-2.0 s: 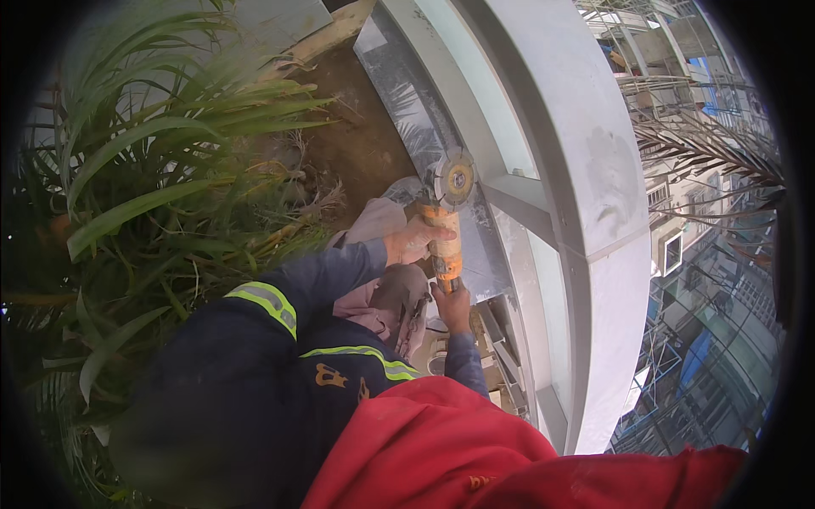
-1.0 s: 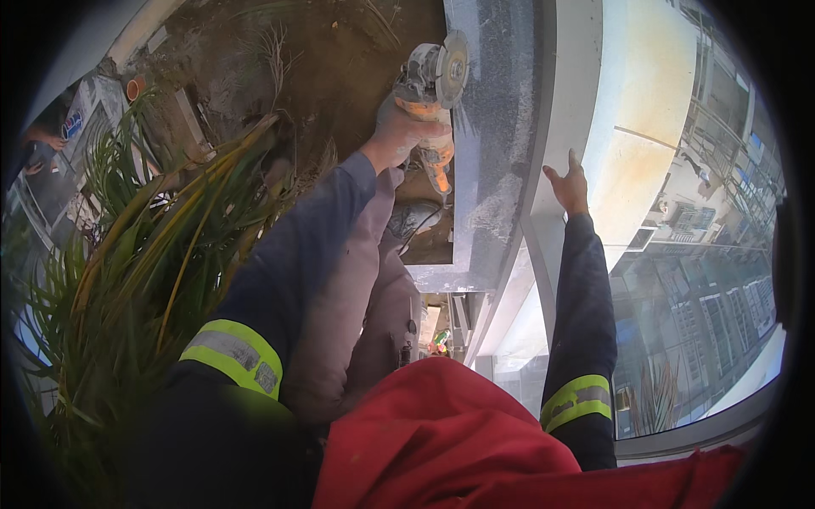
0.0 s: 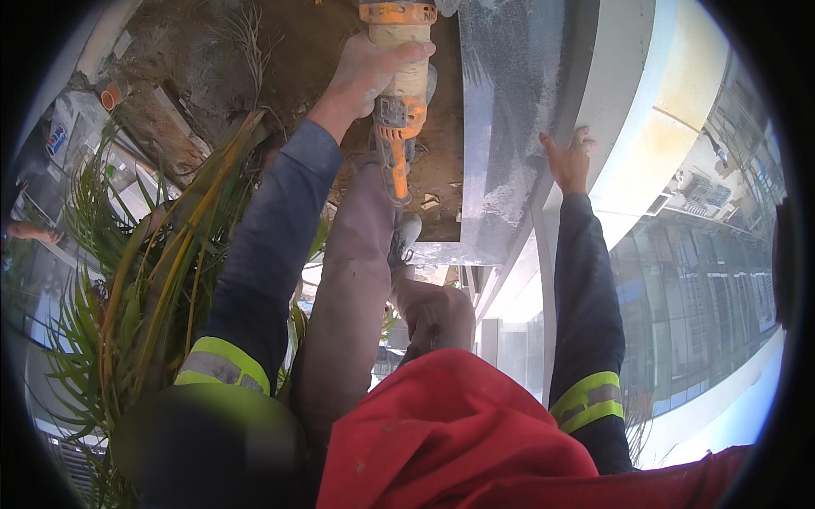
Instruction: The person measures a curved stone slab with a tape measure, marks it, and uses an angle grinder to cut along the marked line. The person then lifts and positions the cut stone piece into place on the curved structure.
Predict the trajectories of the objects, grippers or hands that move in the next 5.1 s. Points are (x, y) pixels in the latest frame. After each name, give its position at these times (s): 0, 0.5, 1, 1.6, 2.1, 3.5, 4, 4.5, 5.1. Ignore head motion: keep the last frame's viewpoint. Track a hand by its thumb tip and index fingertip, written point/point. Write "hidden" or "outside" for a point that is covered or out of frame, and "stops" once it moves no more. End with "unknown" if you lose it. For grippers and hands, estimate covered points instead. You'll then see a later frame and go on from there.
orange angle grinder: (401, 83) (416, 13) outside outside outside outside outside outside outside
left hand: (429, 53)/(421, 44) outside outside outside outside outside stops
right hand: (542, 136)/(587, 129) (546, 125)/(590, 128) (398, 53)/(420, 39) (401, 34)/(425, 20) (398, 2)/outside outside outside outside outside

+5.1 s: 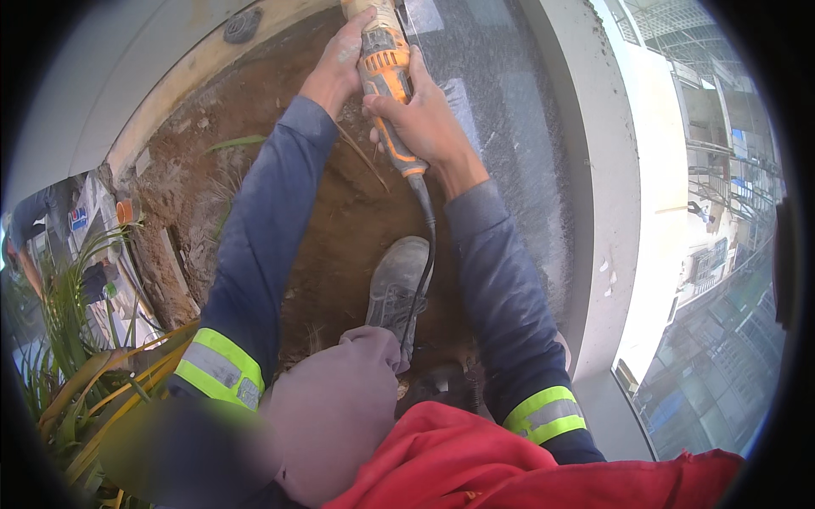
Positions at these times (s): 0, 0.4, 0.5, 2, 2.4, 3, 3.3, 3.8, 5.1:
orange angle grinder: (382, 48) (382, 56) (382, 52) (383, 67) (380, 52) (381, 57) (378, 51) (384, 67) (383, 59)
right hand: (365, 105)/(416, 57) (369, 114)/(421, 66) (369, 111)/(420, 63) (369, 130)/(424, 78) (366, 107)/(421, 62) (367, 118)/(423, 72) (365, 107)/(416, 64) (370, 127)/(425, 78) (371, 114)/(408, 73)

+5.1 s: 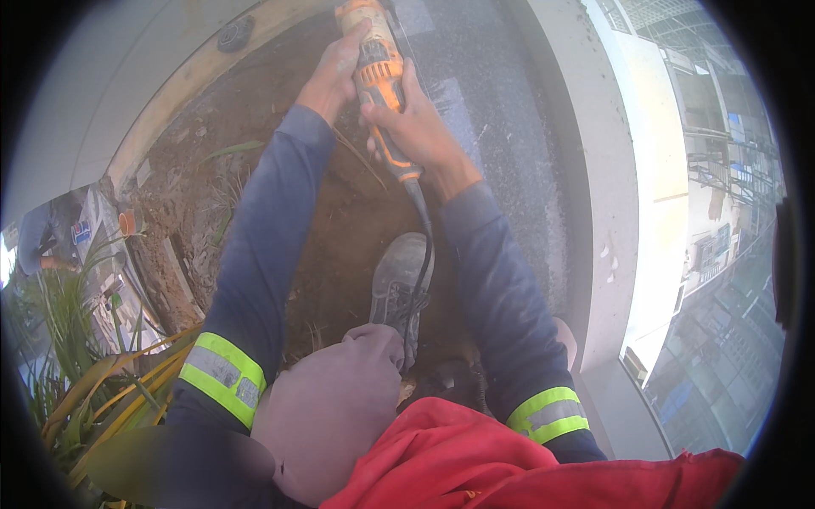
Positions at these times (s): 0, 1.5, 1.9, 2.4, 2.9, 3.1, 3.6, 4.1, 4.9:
orange angle grinder: (377, 59) (379, 64) (382, 83) (380, 62) (380, 88) (395, 106) (448, 147) (456, 148) (471, 153)
left hand: (367, 24)/(380, 34) (371, 30)/(381, 42) (371, 43)/(383, 50) (370, 27)/(382, 39) (359, 44)/(378, 48) (367, 66)/(391, 63) outside outside (488, 480)/(500, 479)
right hand: (367, 111)/(402, 71) (367, 119)/(413, 77) (373, 148)/(424, 96) (371, 117)/(406, 77) (373, 169)/(414, 104) (389, 169)/(412, 106) (442, 235)/(465, 139) (444, 260)/(468, 167) (466, 233)/(486, 151)

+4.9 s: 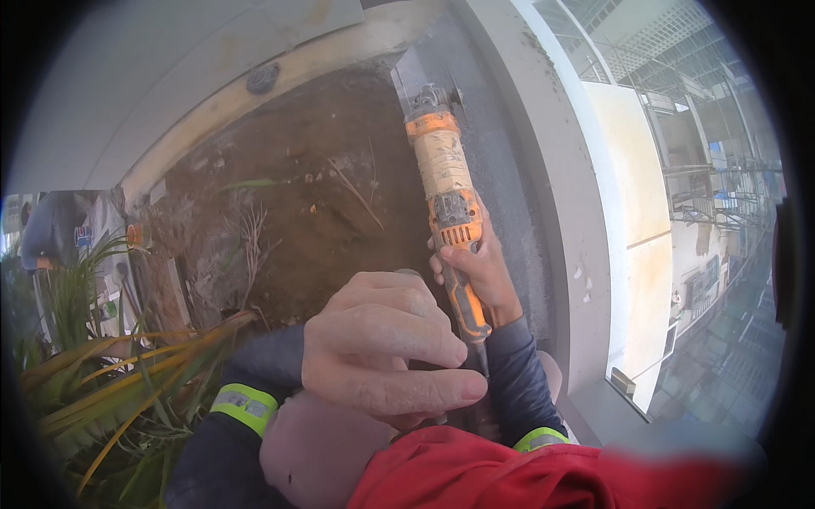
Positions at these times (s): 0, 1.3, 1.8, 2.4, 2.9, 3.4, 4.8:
orange angle grinder: (448, 188) (448, 186) (454, 183) (451, 182) (423, 170) (471, 147) (468, 146)
left hand: (468, 409)/(476, 390) outside (351, 494)/(364, 506) (426, 187)/(432, 190) (429, 160)/(437, 159) (483, 134)/(481, 139) (159, 260)/(202, 176)
right hand: (444, 250)/(461, 189) (440, 246)/(466, 187) (441, 242)/(471, 184) (446, 239)/(473, 182) (427, 231)/(436, 206) (480, 212)/(488, 176) (482, 222)/(513, 191)

